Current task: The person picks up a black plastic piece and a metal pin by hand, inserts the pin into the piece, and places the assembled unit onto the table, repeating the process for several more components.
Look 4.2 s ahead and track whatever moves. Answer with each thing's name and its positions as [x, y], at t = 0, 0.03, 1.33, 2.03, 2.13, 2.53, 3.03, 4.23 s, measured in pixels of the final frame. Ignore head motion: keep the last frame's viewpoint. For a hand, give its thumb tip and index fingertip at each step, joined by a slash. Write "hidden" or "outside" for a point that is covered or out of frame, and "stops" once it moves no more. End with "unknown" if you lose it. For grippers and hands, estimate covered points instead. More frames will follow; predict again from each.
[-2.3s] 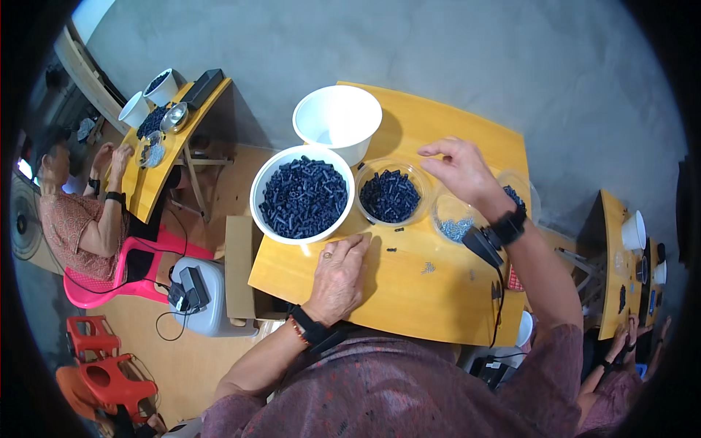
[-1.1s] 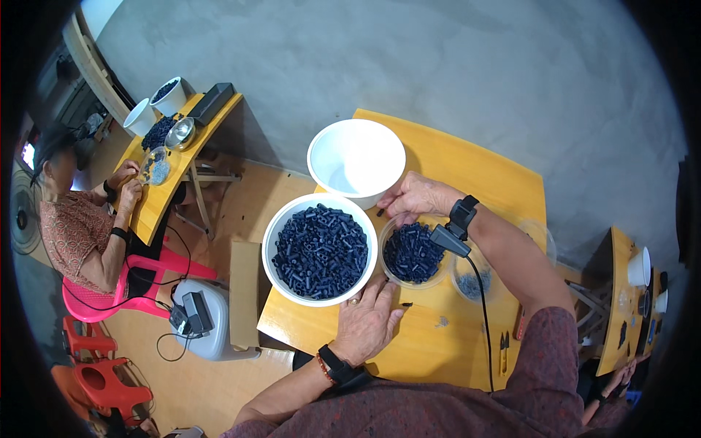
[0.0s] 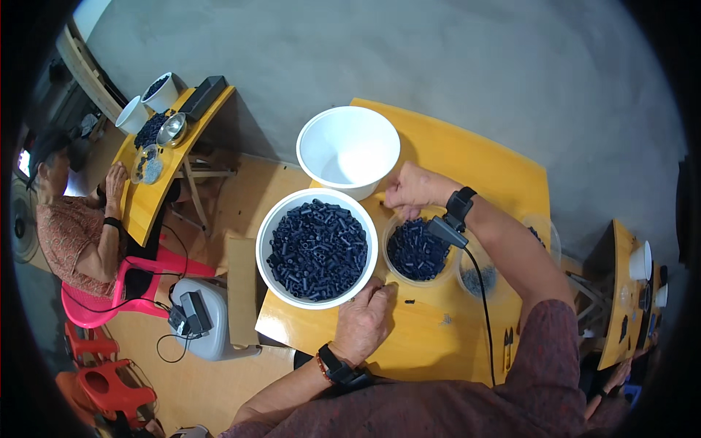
black plastic sleeve: [382, 203] [384, 201] [403, 333] stops
small metal pin: hidden hidden hidden hidden hidden hidden [456, 319] [388, 331]
left hand: [384, 307]/[391, 288] [383, 307]/[391, 289] [385, 327]/[388, 321] [383, 327]/[386, 322] [383, 328]/[385, 323] [380, 328]/[382, 324] [380, 330]/[381, 325] [383, 334]/[381, 328]
right hand: [390, 206]/[399, 207] [392, 202]/[399, 203] [412, 338]/[410, 329] [456, 321]/[455, 320] [457, 322]/[457, 321] [459, 322]/[461, 320] [461, 323]/[462, 321] [393, 332]/[391, 328]

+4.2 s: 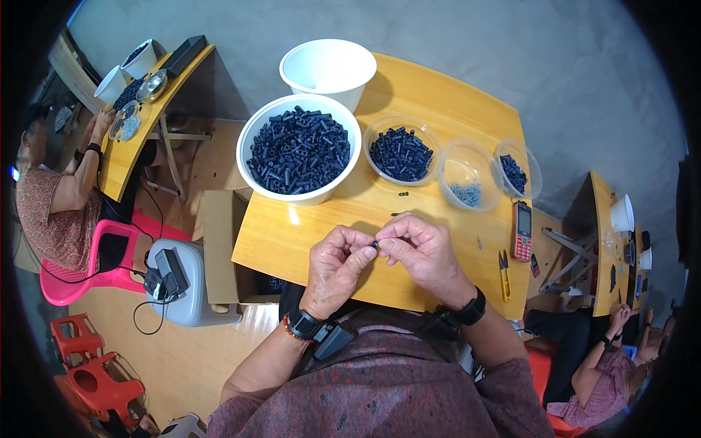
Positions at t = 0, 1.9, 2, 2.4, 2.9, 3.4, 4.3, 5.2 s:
thin black plastic insert: [395, 215] [385, 233] [384, 234] [377, 237] [374, 236] hidden hidden hidden
left hand: [373, 250]/[369, 244] [368, 242]/[369, 240] [368, 242]/[368, 240] [370, 243]/[370, 240] [369, 243]/[369, 239] [369, 244]/[368, 246] [370, 248]/[372, 247] [361, 241]/[358, 239]
right hand: [383, 243]/[380, 239] [394, 237]/[394, 233] [392, 239]/[391, 236] [385, 239]/[380, 233] [382, 235]/[379, 232] [381, 243]/[373, 240] [373, 257]/[371, 235] [422, 247]/[419, 232]

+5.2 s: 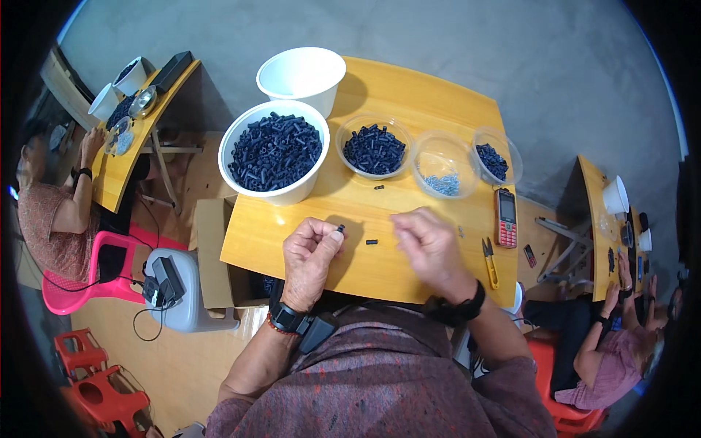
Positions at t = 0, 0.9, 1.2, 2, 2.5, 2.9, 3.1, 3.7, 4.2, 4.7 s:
black plastic sleeve: [371, 242] [371, 242] [371, 242] [370, 242] [367, 252] [364, 256] [363, 253] [353, 248] stops
thin black plastic insert: [379, 187] [379, 187] [379, 187] [379, 187] [379, 187] [379, 187] [379, 187] [379, 187] [379, 202] [360, 244]
small metal pin: hidden hidden hidden [385, 241] [372, 249] hidden hidden hidden hidden hidden
left hand: [337, 235]/[335, 233] [218, 264]/[220, 267] [243, 259]/[234, 254] [366, 247]/[366, 241] [365, 256]/[362, 254] [362, 261]/[358, 257] [359, 258]/[355, 256] [349, 250]/[350, 245] stops
right hand: [397, 237]/[394, 222] [410, 236]/[410, 234] [395, 253]/[395, 250] [395, 251]/[391, 247] [379, 252]/[376, 246] [377, 256]/[370, 247] [375, 255]/[372, 250] [394, 200]/[388, 185] [392, 203]/[392, 204] [371, 245]/[367, 239]

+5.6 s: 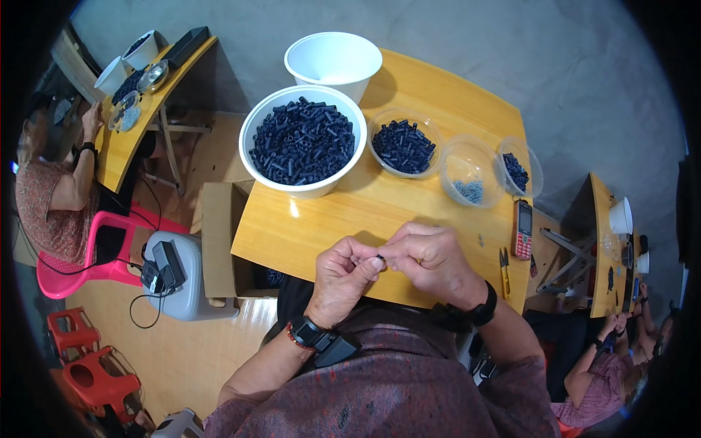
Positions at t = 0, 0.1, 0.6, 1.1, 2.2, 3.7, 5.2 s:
left hand: [379, 259]/[377, 256] [380, 260]/[377, 258] [379, 258]/[377, 254] [381, 261]/[379, 257] [385, 261]/[383, 267] [319, 146]/[307, 122] [314, 117]/[311, 117]
right hand: [392, 261]/[383, 253] [391, 262]/[381, 253] [394, 252]/[389, 248] [395, 261]/[395, 245] [384, 273]/[385, 251] [419, 287]/[418, 277] [415, 286]/[414, 276]

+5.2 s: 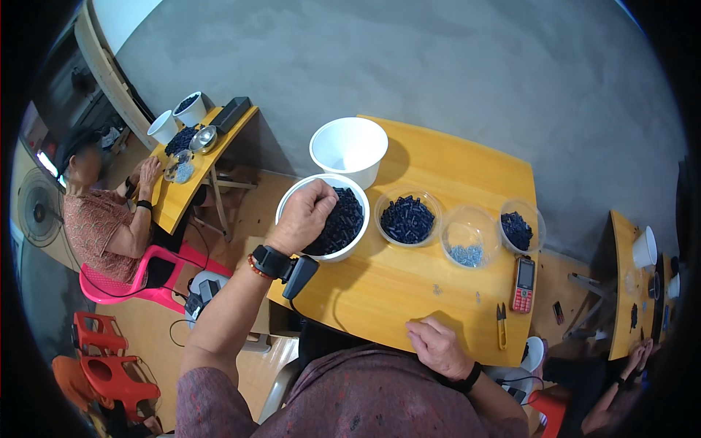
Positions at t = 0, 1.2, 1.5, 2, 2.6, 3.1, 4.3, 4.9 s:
white tub full of black plastic pieces: [325, 218] [325, 218] [325, 218] [325, 218] [325, 218] [325, 218] [289, 261] [290, 273]
handful of black plastic pieces: hidden [311, 207] [310, 209] [343, 235] hidden hidden hidden hidden
left hand: [333, 199]/[331, 199] [313, 173]/[323, 181] [314, 178]/[321, 187] [345, 189]/[355, 209] [407, 289]/[402, 285] [402, 294]/[407, 281] [410, 294]/[410, 284] [412, 291]/[409, 279]
right hand: [414, 335]/[412, 326] [415, 334]/[414, 325] [417, 334]/[415, 325] [416, 332]/[414, 325] [413, 335]/[411, 327] [411, 321]/[410, 306] [338, 268]/[335, 257] [337, 267]/[330, 244]

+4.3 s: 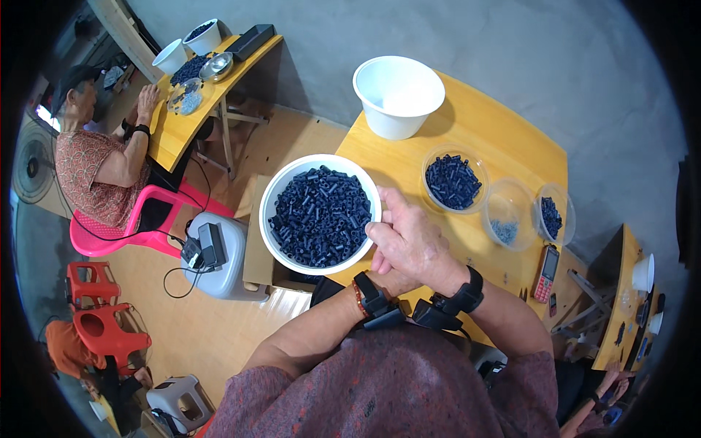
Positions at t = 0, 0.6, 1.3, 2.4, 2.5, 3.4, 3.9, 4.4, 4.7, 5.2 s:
white tub full of black plastic pieces: [321, 215] [320, 229] stops
empty white tub: [399, 95] [399, 95] [399, 95] [399, 95] [399, 95] [375, 139] stops
left hand: [441, 263]/[443, 252] [447, 261]/[446, 248] [420, 246]/[443, 234] [435, 262]/[446, 235] [436, 261]/[446, 236] [431, 264]/[442, 237] [414, 248]/[428, 223] [397, 247]/[420, 223] [399, 265]/[414, 240] [393, 279]/[407, 252]
right hand: [377, 227]/[373, 213] [375, 226]/[368, 196] [462, 249]/[460, 237] [449, 172]/[445, 149] [444, 159]/[441, 133] [413, 187]/[399, 174] [460, 205]/[454, 185] [451, 269]/[448, 255] [435, 270]/[432, 254] [442, 283]/[433, 265]

